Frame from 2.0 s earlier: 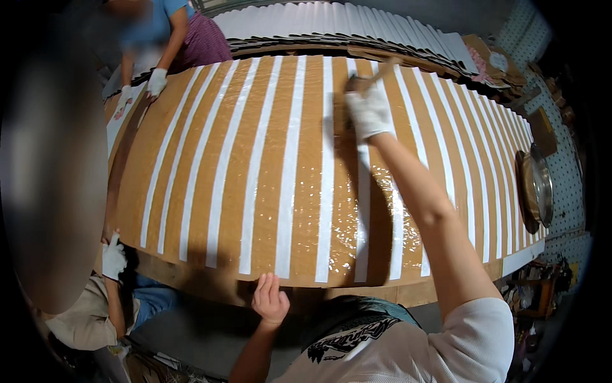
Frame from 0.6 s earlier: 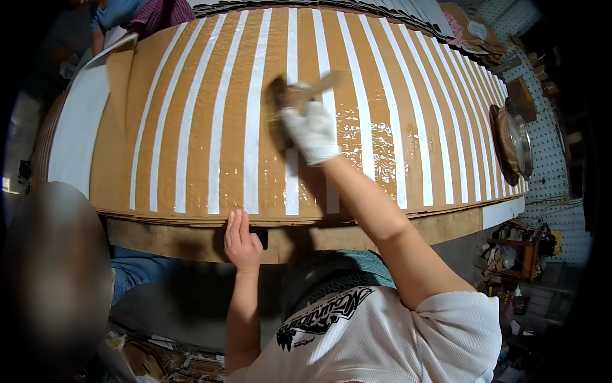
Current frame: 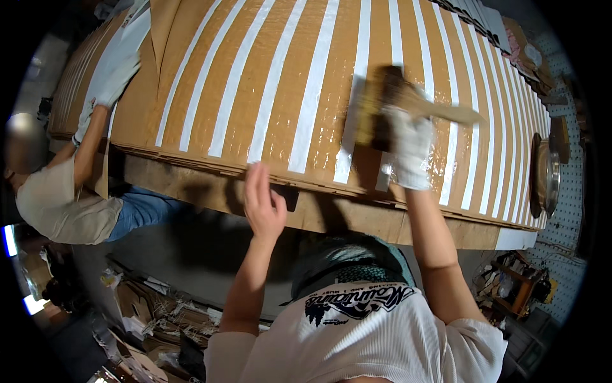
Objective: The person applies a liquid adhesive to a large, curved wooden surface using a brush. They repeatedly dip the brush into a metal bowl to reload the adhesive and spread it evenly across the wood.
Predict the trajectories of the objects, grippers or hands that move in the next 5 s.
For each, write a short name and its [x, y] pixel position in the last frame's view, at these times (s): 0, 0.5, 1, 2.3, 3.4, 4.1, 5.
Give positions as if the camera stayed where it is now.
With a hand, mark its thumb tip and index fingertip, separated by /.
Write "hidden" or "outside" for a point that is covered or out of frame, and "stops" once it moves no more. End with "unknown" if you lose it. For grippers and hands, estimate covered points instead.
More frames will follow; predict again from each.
wide wooden-handled brush: [400, 103] [344, 115] [473, 162] [496, 292] [550, 178] [553, 160] [522, 132]
left hand: [272, 194]/[265, 167] [248, 182]/[247, 159] [256, 184]/[245, 154] [544, 328]/[535, 323] [524, 263]/[520, 267] [417, 331]/[419, 328] [423, 296]/[421, 289]
right hand: [391, 111]/[400, 100] [341, 137]/[348, 115] [468, 168]/[471, 166] [497, 296]/[497, 293] [550, 182]/[550, 177] [558, 158]/[555, 156] [527, 135]/[521, 124]

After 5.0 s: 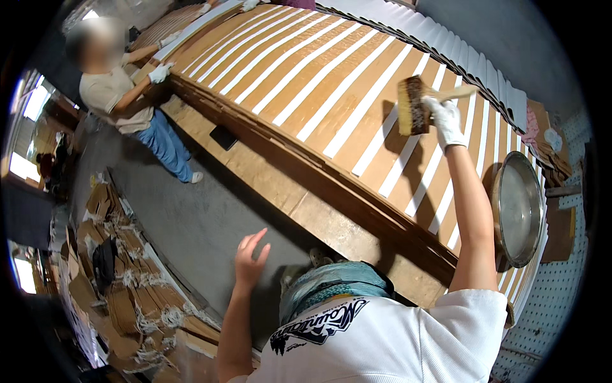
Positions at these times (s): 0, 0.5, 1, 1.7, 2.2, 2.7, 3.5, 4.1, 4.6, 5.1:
wide wooden-handled brush: [425, 101] [369, 87] [402, 50] [353, 98] [330, 133] [329, 154] [386, 132] [395, 120] [424, 59] [406, 91]
left hand: [267, 248]/[264, 231] [293, 166]/[308, 151] [290, 191]/[301, 174] [294, 171]/[305, 165] [290, 165]/[307, 151] [286, 164]/[304, 148] [298, 173]/[320, 163] [304, 171]/[317, 168] [292, 194]/[301, 190] [300, 179]/[309, 177]
right hand: [426, 99]/[427, 97] [373, 94]/[384, 88] [403, 56]/[413, 52] [363, 102]/[360, 89] [347, 137]/[341, 121] [347, 154]/[340, 141] [394, 141]/[404, 146] [399, 131]/[409, 126] [428, 66]/[434, 59] [414, 90]/[411, 84]

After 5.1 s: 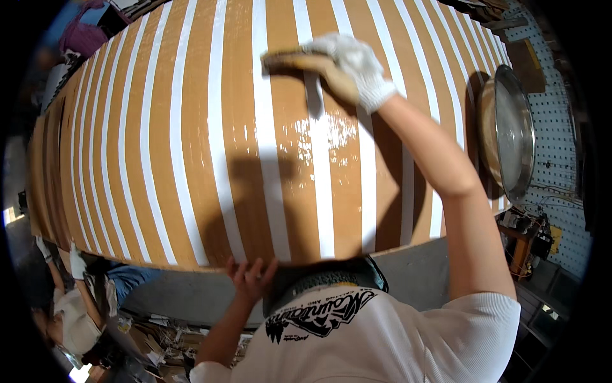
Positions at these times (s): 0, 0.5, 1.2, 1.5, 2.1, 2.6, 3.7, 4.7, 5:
wide wooden-handled brush: [306, 65] [353, 244] [345, 121] [322, 11] outside outside outside [262, 275] [290, 266]
left hand: [269, 268]/[275, 262] [265, 264]/[273, 249] [263, 269]/[270, 252] [269, 270]/[271, 260] [260, 269]/[269, 258] [262, 279]/[272, 267] [283, 282]/[282, 274] [215, 264]/[204, 252] [214, 260]/[204, 251]
right hand: [318, 56]/[307, 47] [358, 239]/[350, 230] [357, 137]/[373, 114] [335, 19]/outside outside outside outside [271, 275]/[253, 257] [305, 260]/[290, 250]

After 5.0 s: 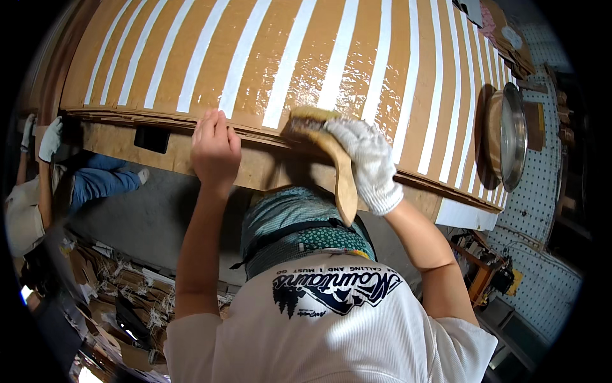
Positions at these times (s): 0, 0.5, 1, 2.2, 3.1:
wide wooden-handled brush: [323, 142] [380, 144] [413, 140] outside [418, 131]
left hand: [228, 127]/[222, 113] [254, 125]/[222, 122] [265, 134]/[224, 127] [253, 153]/[202, 139] [271, 122]/[223, 128]
right hand: [342, 139]/[333, 120] [386, 157]/[378, 139] [422, 141]/[420, 133] outside [418, 136]/[417, 125]

